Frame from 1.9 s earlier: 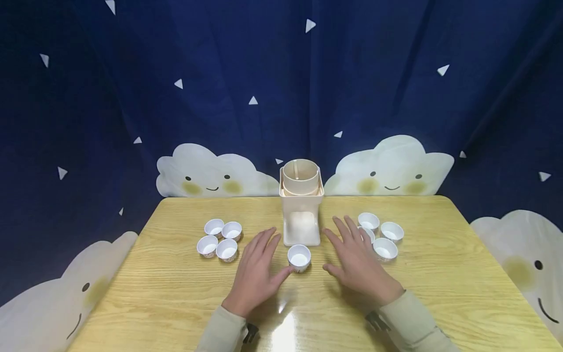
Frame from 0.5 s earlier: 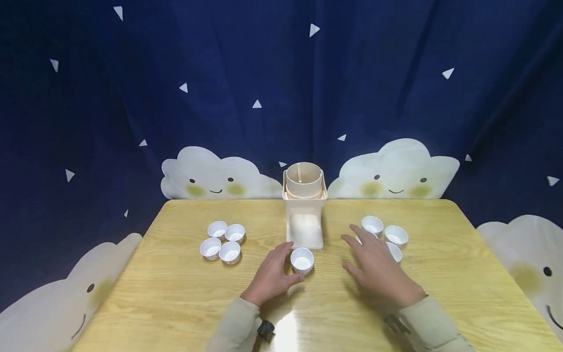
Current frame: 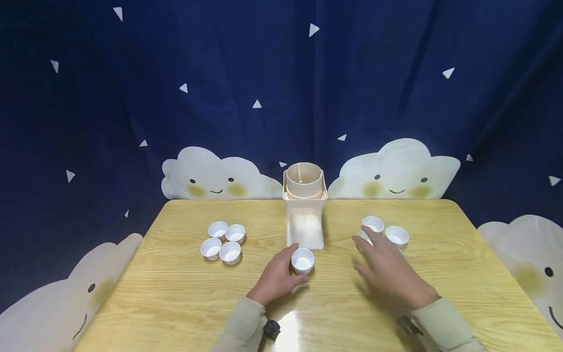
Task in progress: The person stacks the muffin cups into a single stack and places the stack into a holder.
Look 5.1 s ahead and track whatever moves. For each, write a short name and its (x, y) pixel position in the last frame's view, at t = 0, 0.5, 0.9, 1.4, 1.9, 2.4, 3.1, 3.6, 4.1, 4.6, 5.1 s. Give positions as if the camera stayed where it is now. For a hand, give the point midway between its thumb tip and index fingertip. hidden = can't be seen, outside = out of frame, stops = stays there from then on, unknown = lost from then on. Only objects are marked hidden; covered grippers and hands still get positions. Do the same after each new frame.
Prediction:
right hand: (357, 249) (365, 248) (371, 245) (381, 245) (390, 249) stops

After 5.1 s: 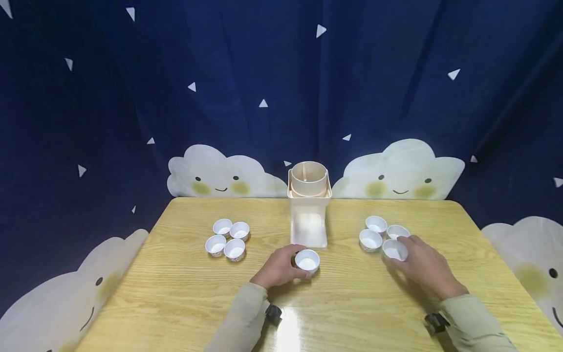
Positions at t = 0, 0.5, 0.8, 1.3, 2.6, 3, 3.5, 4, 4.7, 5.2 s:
white muffin cup: (395, 251) (395, 248) (395, 245) (390, 243) (365, 239) (359, 239) (352, 240) (345, 242) (334, 243) (325, 246)
right hand: (393, 249) (394, 247) (394, 243) (390, 241) (364, 237) (360, 237) (353, 238) (345, 239) (334, 241) (326, 244)

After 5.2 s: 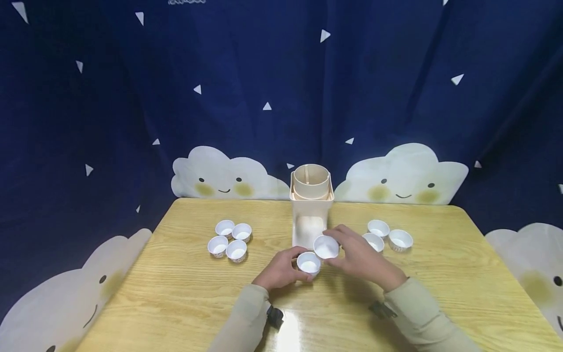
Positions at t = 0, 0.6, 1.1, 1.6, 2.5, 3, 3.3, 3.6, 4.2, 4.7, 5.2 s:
white muffin cup: (326, 248) (318, 252) (315, 256) (312, 258) (310, 260) stops
right hand: (327, 247) (319, 252) (317, 257) (314, 258) (312, 262) (315, 260) (324, 257) (339, 252) (387, 236) (406, 228) (407, 229)

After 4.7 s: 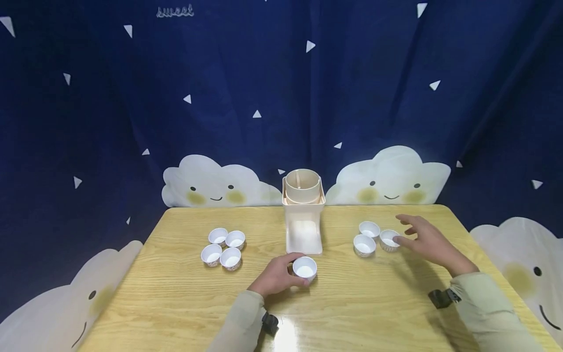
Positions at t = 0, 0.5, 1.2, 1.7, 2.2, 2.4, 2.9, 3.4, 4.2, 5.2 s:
right hand: (396, 228) (396, 228) (395, 235) (394, 237) (394, 240) (393, 240) (394, 241) (397, 240) (397, 233) (385, 232)

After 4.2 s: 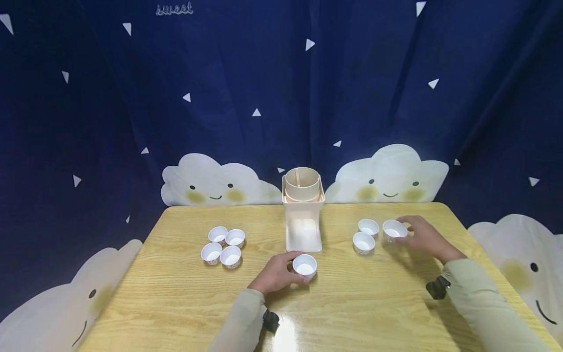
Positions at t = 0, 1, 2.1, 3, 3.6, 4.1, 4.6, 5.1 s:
white muffin cup: (395, 231) (383, 230) (369, 235) (356, 243) (346, 247) (334, 251) (321, 256) (312, 259)
right hand: (396, 231) (385, 230) (370, 235) (358, 244) (347, 248) (337, 252) (324, 258) (314, 262)

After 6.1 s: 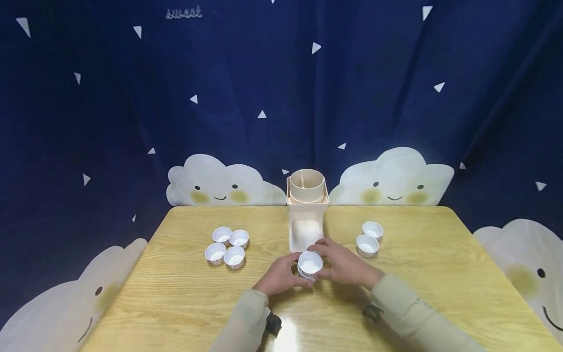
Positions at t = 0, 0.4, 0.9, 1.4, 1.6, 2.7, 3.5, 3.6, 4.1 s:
right hand: (313, 263) (315, 264) (328, 258) (344, 249) (349, 246) (374, 247) stops

